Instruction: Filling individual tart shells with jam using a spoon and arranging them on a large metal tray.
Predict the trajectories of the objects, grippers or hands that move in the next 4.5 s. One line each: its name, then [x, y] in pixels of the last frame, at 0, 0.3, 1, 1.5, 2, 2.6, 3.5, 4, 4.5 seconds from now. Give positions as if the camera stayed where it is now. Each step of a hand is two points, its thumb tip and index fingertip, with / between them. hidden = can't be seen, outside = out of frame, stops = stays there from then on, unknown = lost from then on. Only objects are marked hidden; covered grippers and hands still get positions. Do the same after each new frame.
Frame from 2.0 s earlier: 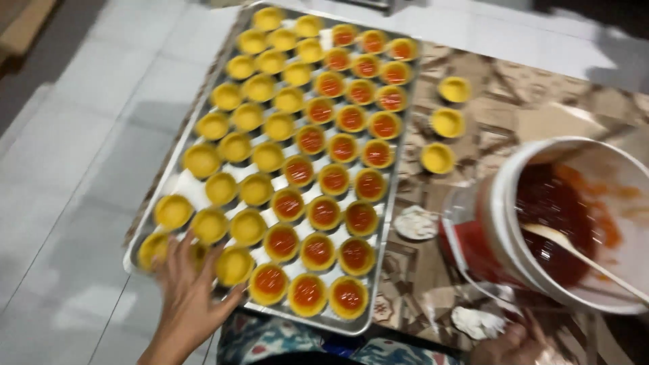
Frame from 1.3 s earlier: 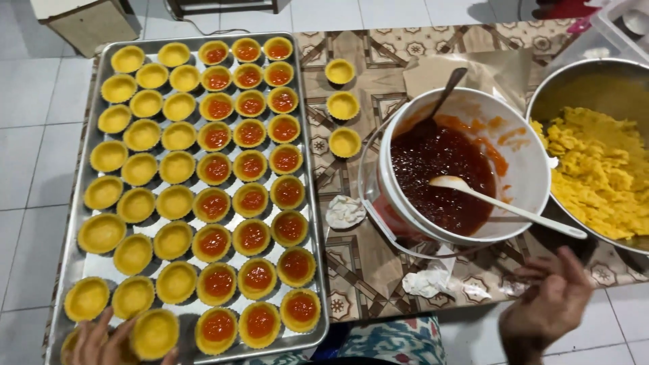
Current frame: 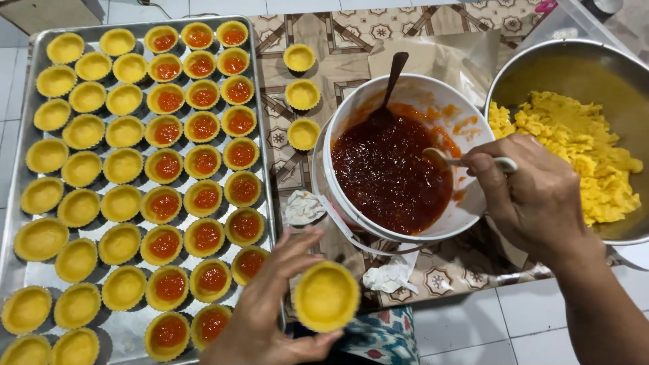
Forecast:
white plastic spoon with floral handle: [464, 162] [459, 171] [447, 152] [407, 194] [464, 186] [467, 188] [406, 169] [417, 163] [406, 176]
yellow tart shell in fluted mold: [327, 297] [356, 298] [359, 294] [358, 293] [353, 291] [344, 284] [334, 274] [331, 273] [332, 279]
left hand: [345, 338]/[321, 258] [366, 343]/[357, 257] [367, 337]/[360, 252] [366, 341]/[359, 254] [364, 333]/[352, 253] [358, 320]/[339, 250] [349, 312]/[325, 241] [346, 308]/[321, 241] [346, 313]/[323, 247]
right hand: [478, 159]/[471, 165] [478, 167]/[462, 171] [453, 157]/[449, 161] [422, 191]/[408, 198] [490, 207]/[478, 197] [493, 210]/[477, 197] [420, 181]/[409, 173] [438, 160]/[427, 163] [430, 160]/[412, 170]

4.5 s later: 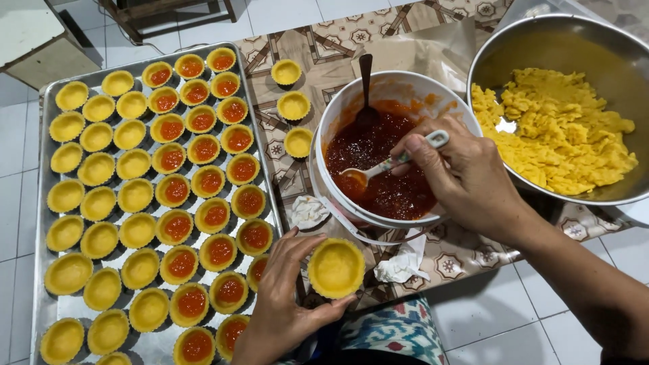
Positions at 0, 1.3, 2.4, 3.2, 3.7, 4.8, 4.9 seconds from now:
white plastic spoon with floral handle: [393, 162] [429, 156] [393, 150] [413, 143] [412, 157] [391, 180] [405, 195]
yellow tart shell in fluted mold: [337, 268] [325, 251] [317, 248] [316, 248] [318, 249] [317, 245] [316, 243]
left hand: [354, 298]/[324, 239] [345, 279]/[304, 222] [338, 274]/[300, 221] [338, 273]/[298, 222] [339, 275]/[300, 223] [336, 274]/[299, 220] [334, 272]/[297, 219]
right hand: [409, 142]/[396, 155] [453, 174]/[445, 162] [409, 132]/[400, 143] [459, 119]/[432, 132] [455, 137]/[422, 154] [410, 210]/[400, 197] [431, 224]/[411, 212]

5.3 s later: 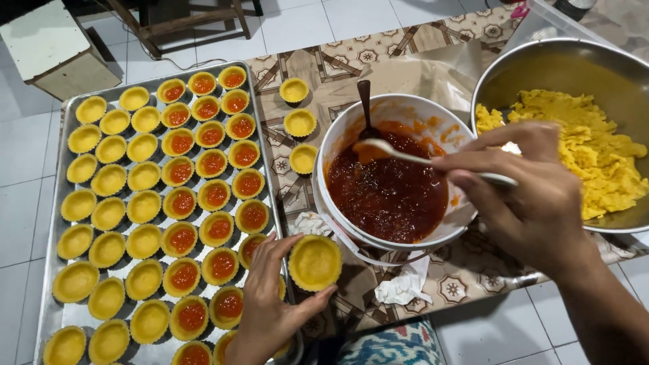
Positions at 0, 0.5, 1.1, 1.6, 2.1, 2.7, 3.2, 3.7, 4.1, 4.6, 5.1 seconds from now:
white plastic spoon with floral handle: [431, 162] [398, 169] [393, 181] [410, 166] [413, 169] [478, 155] [361, 295] [362, 301] [369, 286] [363, 300] [342, 304]
yellow tart shell in fluted mold: [314, 263] [319, 262] [313, 263] [315, 265] [318, 258] [320, 240] [296, 250] [280, 255] [268, 258] [270, 259] [273, 263]
left hand: [334, 290]/[299, 237] [338, 290]/[303, 236] [332, 291]/[297, 237] [333, 293]/[298, 239] [337, 288]/[301, 233] [344, 269]/[301, 214] [322, 277]/[269, 225] [306, 282]/[254, 233] [294, 282]/[244, 237] [296, 284]/[241, 236] [298, 286]/[248, 241]
right hand: [452, 182]/[447, 170] [414, 180]/[406, 167] [416, 166]/[403, 171] [449, 140]/[427, 151] [459, 142]/[432, 163] [587, 183]/[557, 134] [406, 326]/[369, 307] [442, 362]/[362, 318] [443, 335]/[381, 304] [437, 344]/[380, 323] [390, 346]/[346, 318]

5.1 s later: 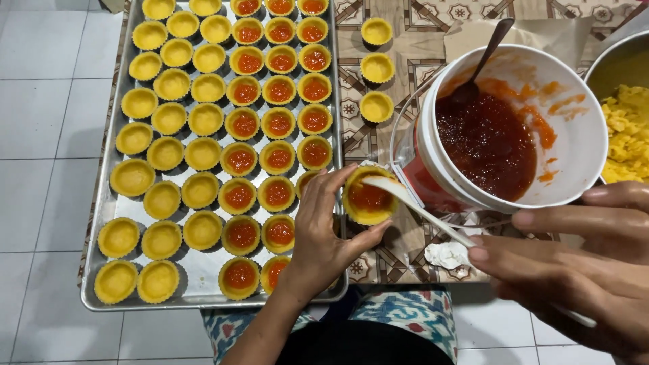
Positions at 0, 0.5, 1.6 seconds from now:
white plastic spoon with floral handle: [467, 241] [453, 245] [461, 239]
right hand: [514, 290]/[480, 253] [488, 277]/[464, 255] [500, 271]/[478, 253]

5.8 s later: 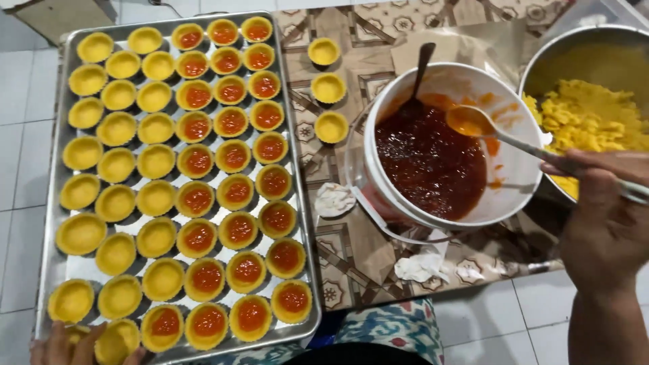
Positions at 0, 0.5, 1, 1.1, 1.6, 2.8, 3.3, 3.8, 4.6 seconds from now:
white plastic spoon with floral handle: [537, 153] [492, 165] [460, 151] [481, 142] [519, 126] [469, 155] [484, 145] [451, 144] [465, 151]
right hand: [599, 167]/[574, 157] [516, 161]/[502, 165] [469, 166]/[469, 156] [491, 159]/[488, 147] [523, 133]/[526, 132] [504, 141]/[490, 147] [499, 164]/[499, 160] [474, 143]/[465, 142] [508, 123]/[477, 140]

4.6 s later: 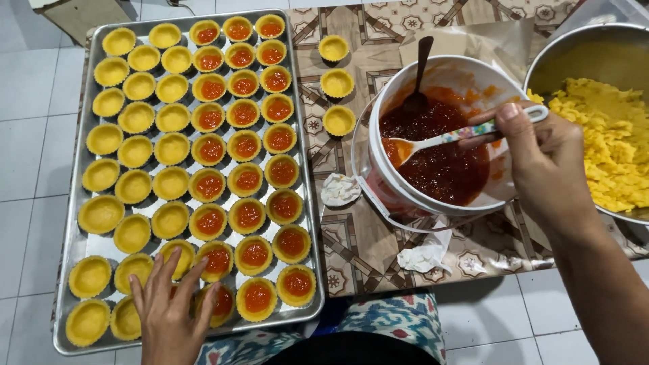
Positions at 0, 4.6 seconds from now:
white plastic spoon with floral handle: [462, 134] [498, 172]
left hand: [217, 292]/[204, 260] [197, 276]/[159, 249]
right hand: [503, 106]/[475, 124] [530, 183]/[508, 185]

